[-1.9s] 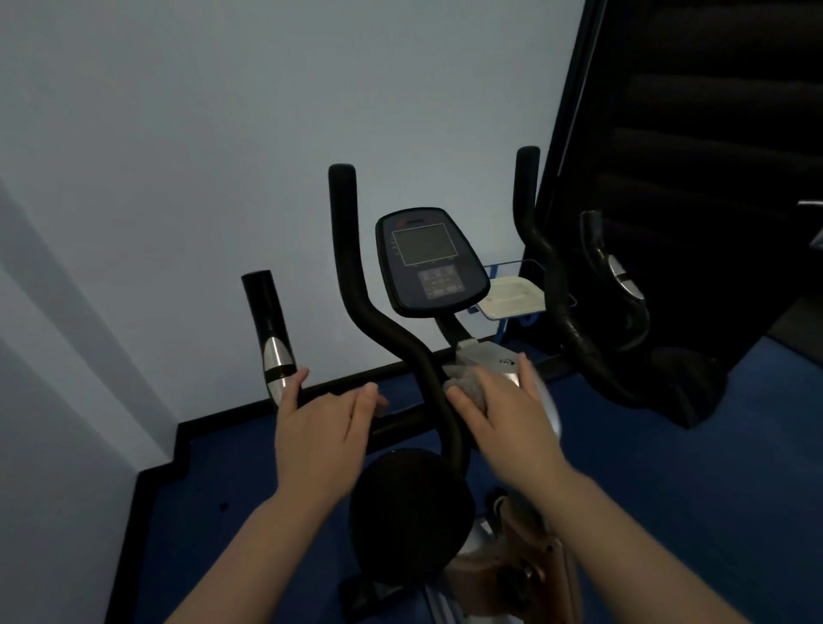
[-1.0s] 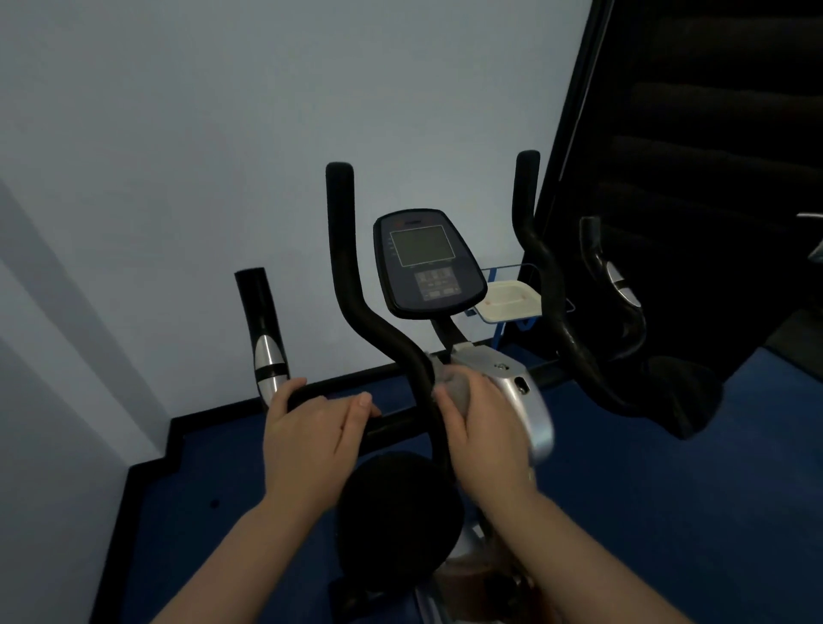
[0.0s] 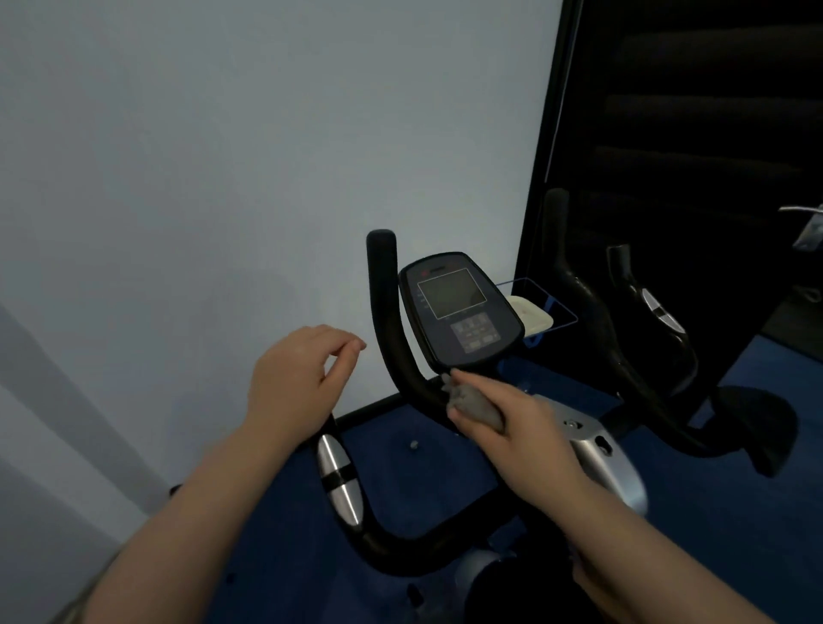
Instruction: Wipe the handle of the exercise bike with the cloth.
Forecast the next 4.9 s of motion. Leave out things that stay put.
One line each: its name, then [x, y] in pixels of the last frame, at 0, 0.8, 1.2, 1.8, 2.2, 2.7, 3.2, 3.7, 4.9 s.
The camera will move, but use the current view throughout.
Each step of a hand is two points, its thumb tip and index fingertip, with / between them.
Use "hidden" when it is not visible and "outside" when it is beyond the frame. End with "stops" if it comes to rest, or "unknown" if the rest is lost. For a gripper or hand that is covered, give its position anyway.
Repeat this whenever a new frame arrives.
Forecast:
gray cloth: [472, 403] [464, 391] [487, 407] [541, 472] [520, 450] [532, 464] [559, 461] [522, 424] [406, 350]
left hand: [352, 339]/[361, 346] [351, 327]/[346, 357] [435, 391]/[452, 383] [451, 410]/[469, 388] [451, 412]/[469, 389] [451, 409]/[471, 389] [455, 408]/[471, 388] [459, 413]/[473, 392] [341, 333]/[334, 378]
right hand: [447, 417]/[443, 370] [442, 398]/[445, 383] [463, 415]/[467, 405] [515, 500]/[509, 453] [490, 470]/[493, 448] [507, 472]/[512, 475] [533, 468]/[545, 476] [508, 422]/[510, 430] [386, 348]/[404, 350]

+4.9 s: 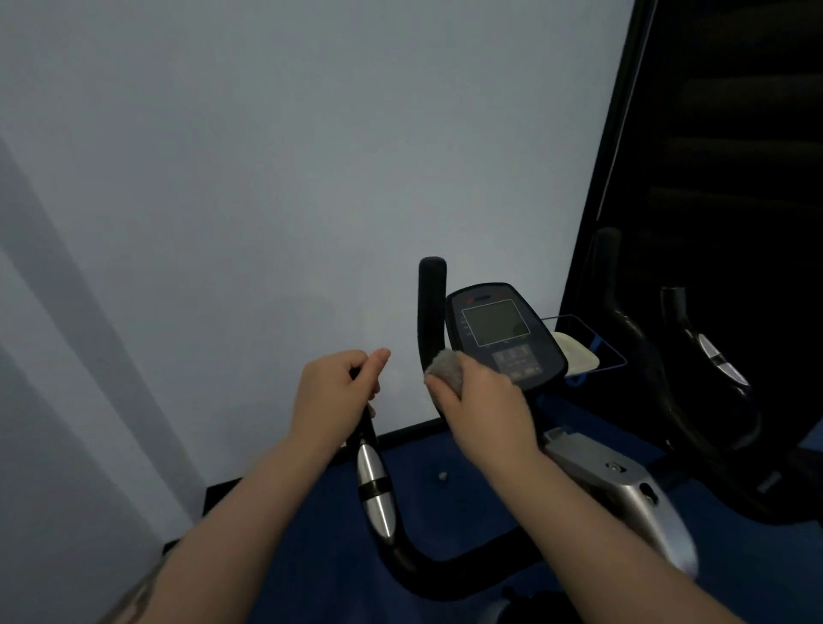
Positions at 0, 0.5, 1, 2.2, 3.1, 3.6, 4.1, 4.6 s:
gray cloth: [445, 371] [437, 367] [457, 399] [456, 325] [442, 303] [431, 267] [434, 315] [460, 388]
left hand: [385, 349]/[375, 391] [370, 344]/[363, 394] [367, 342]/[362, 394] [367, 344]/[364, 388] [370, 342]/[363, 392] [370, 344]/[365, 393] [368, 344]/[364, 394] [359, 344]/[372, 369]
right hand: [426, 367]/[443, 371] [417, 372]/[448, 391] [437, 406]/[467, 407] [439, 318]/[450, 329] [424, 292]/[452, 265] [413, 267]/[436, 245] [410, 317]/[431, 304] [436, 392]/[455, 407]

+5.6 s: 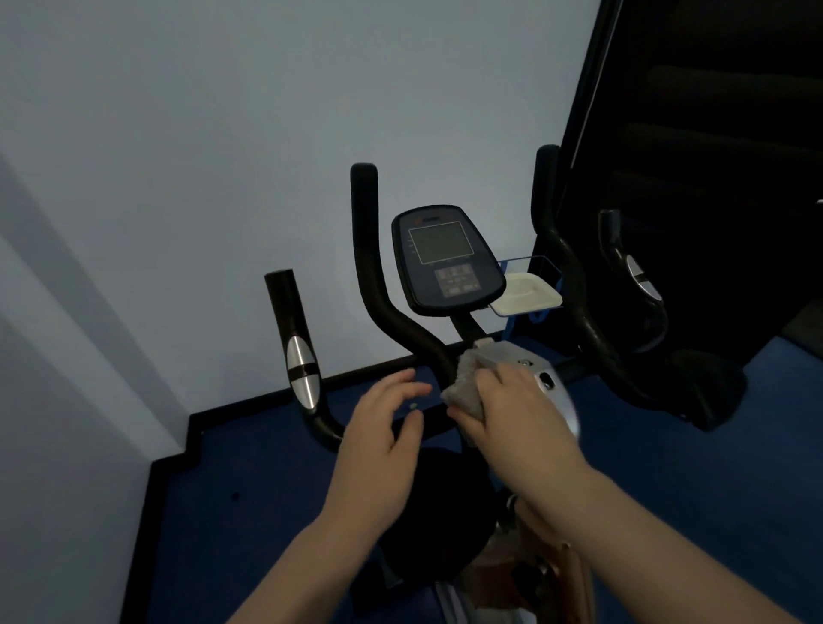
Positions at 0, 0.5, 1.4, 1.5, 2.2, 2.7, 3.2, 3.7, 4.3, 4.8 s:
gray cloth: [465, 385] [492, 422] [446, 441] [445, 439] [554, 410] [518, 371] [520, 372] [488, 373] [470, 352] [479, 377]
left hand: [417, 408]/[435, 383] [412, 428]/[436, 433] [385, 440]/[413, 473] [387, 441]/[414, 472] [421, 437]/[434, 442] [456, 409]/[443, 365] [445, 405]/[441, 382] [447, 410]/[446, 390] stops
right hand: [448, 400]/[471, 384] [467, 421]/[490, 424] [429, 432]/[446, 443] [426, 432]/[447, 440] [569, 377]/[574, 385] [520, 374]/[520, 353] [520, 380]/[511, 365] [480, 383]/[468, 369] [472, 356]/[461, 351] [479, 383]/[470, 361]

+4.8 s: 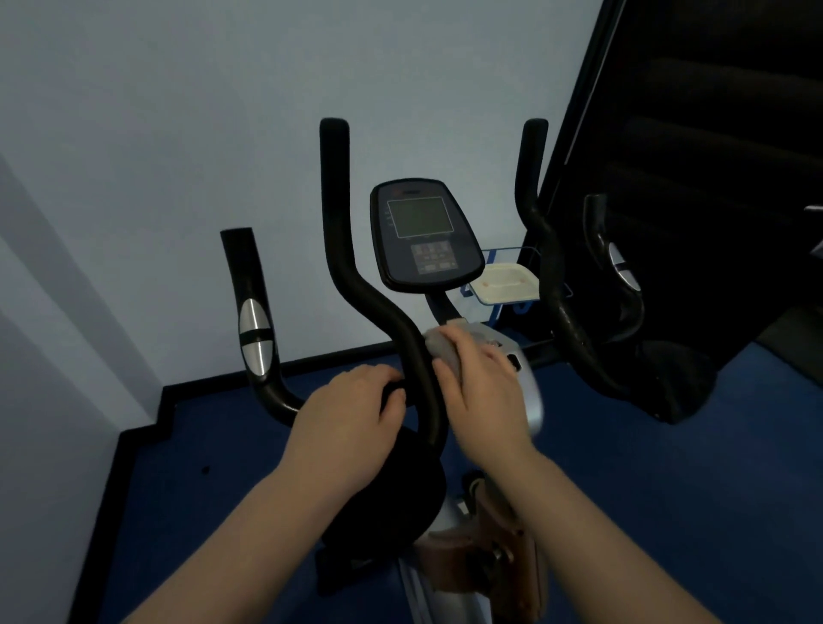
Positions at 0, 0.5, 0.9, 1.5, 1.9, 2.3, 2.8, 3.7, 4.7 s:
gray cloth: [442, 349] [438, 330] [436, 329] [457, 364] [387, 356] [347, 388] [346, 374] [306, 383] [321, 389]
left hand: [402, 382]/[407, 364] [402, 373]/[405, 359] [402, 375]/[405, 360] [392, 368]/[405, 358] [292, 357]/[313, 344] [273, 376]/[300, 348] [255, 364]/[288, 325] [250, 355]/[272, 307] [259, 353]/[270, 307]
right hand: [441, 354]/[434, 332] [438, 335]/[424, 319] [438, 336]/[421, 320] [450, 355]/[441, 330] [388, 365]/[365, 344] [346, 385]/[332, 354] [337, 372]/[357, 347] [292, 384]/[304, 371] [314, 408]/[298, 378]

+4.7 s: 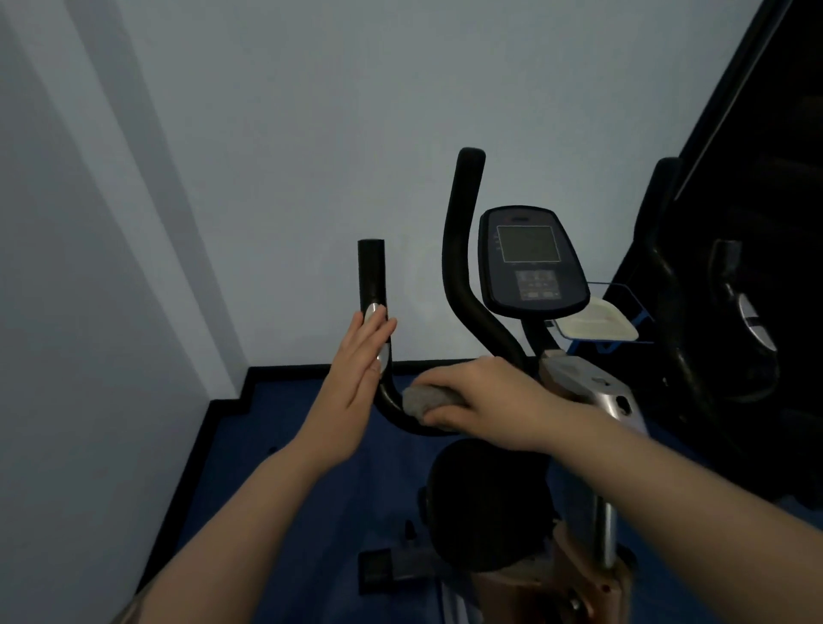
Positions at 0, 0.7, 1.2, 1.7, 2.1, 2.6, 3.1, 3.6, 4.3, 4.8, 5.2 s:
gray cloth: [430, 401] [405, 394] [386, 355] [367, 290] [371, 264] [397, 394] [396, 394] [417, 395] [375, 290] [374, 270] [383, 344]
left hand: [377, 358]/[391, 317] [375, 351]/[367, 288] [351, 266]/[373, 236] [345, 254]/[373, 235] [334, 253]/[365, 234] [358, 339]/[393, 308] [354, 335]/[397, 330] [354, 338]/[396, 331] [344, 258]/[377, 239] [340, 253]/[370, 234] [358, 269]/[370, 231]
right hand: [423, 418]/[408, 387] [388, 398]/[394, 390] [367, 354]/[383, 329] [351, 294]/[369, 261] [358, 264]/[379, 237] [374, 429]/[402, 378] [381, 409]/[414, 378] [408, 404]/[436, 379] [356, 291]/[408, 258] [359, 271]/[386, 247] [371, 322]/[385, 299]

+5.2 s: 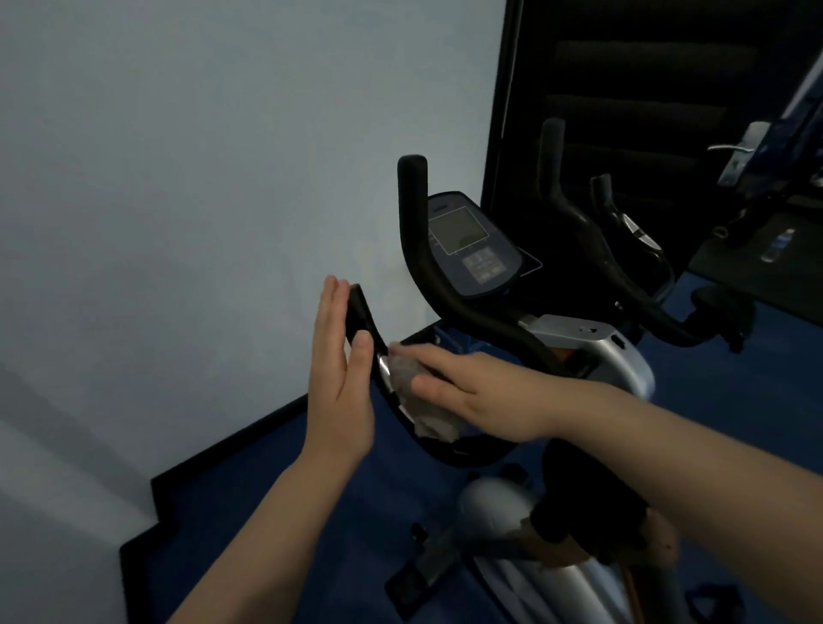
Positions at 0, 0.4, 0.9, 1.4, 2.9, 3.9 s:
gray cloth: [422, 395] [514, 418] [501, 418] [507, 422] [507, 426] [506, 433]
left hand: [361, 329]/[350, 282] [437, 384]/[429, 345] [429, 388]/[431, 359] [439, 388]/[441, 357] [437, 390]/[444, 363] [440, 392]/[446, 370]
right hand: [405, 380]/[389, 346] [531, 429]/[498, 415] [496, 422]/[477, 405] [512, 434]/[480, 422] [511, 441]/[488, 425] [515, 440]/[471, 416]

